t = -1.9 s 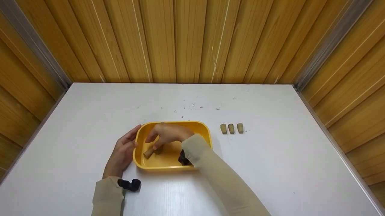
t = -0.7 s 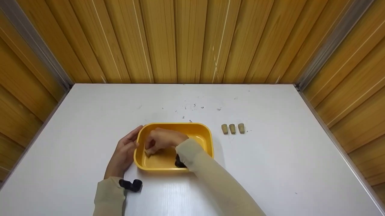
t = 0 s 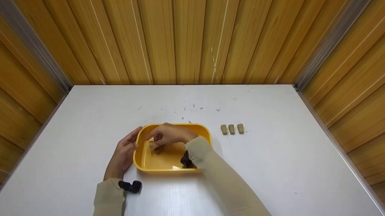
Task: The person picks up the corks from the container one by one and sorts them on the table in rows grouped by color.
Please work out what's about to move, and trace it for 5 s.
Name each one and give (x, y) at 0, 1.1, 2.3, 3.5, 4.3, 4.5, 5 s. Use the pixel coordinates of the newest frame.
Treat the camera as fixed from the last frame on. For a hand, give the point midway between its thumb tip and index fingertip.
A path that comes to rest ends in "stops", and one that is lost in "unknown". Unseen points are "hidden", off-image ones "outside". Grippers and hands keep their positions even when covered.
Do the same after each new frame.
light tan cork: (152, 145) (176, 129) (214, 124) (243, 127) (249, 129) stops
right hand: (152, 146) (179, 132) (216, 126) (245, 128) (252, 130) stops

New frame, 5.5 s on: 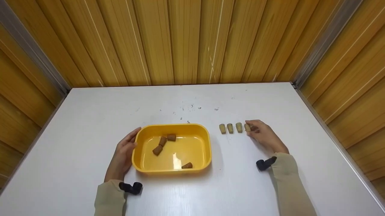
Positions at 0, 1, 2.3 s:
right hand: (251, 130) (251, 129) (220, 119)

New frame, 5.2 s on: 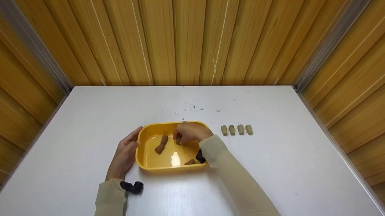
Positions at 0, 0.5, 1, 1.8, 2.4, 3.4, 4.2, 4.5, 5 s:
dark brown cork: (178, 140) (178, 139) (181, 135) (192, 125) (210, 121) (226, 136) (229, 142) stops
right hand: (181, 144) (182, 142) (184, 140) (194, 131) (209, 127) (227, 140) (230, 145) stops

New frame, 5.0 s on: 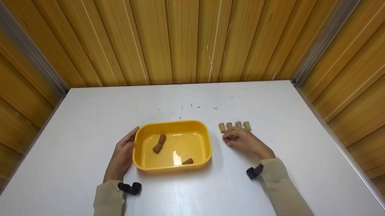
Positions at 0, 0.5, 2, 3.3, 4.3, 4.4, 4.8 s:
right hand: (229, 143) (229, 141) (230, 137) (208, 122) (181, 128) (179, 129) (174, 134)

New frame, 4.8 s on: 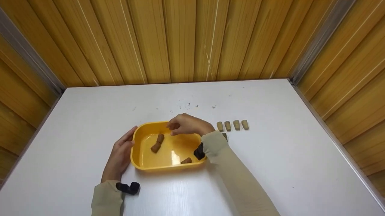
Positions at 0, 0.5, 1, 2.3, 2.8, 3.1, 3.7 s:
dark brown cork: (160, 139) (160, 139) (160, 139) (161, 140) (163, 142) (165, 143) (169, 137)
right hand: (173, 133) (166, 138) (164, 140) (164, 146) (167, 149) (168, 148) (172, 142)

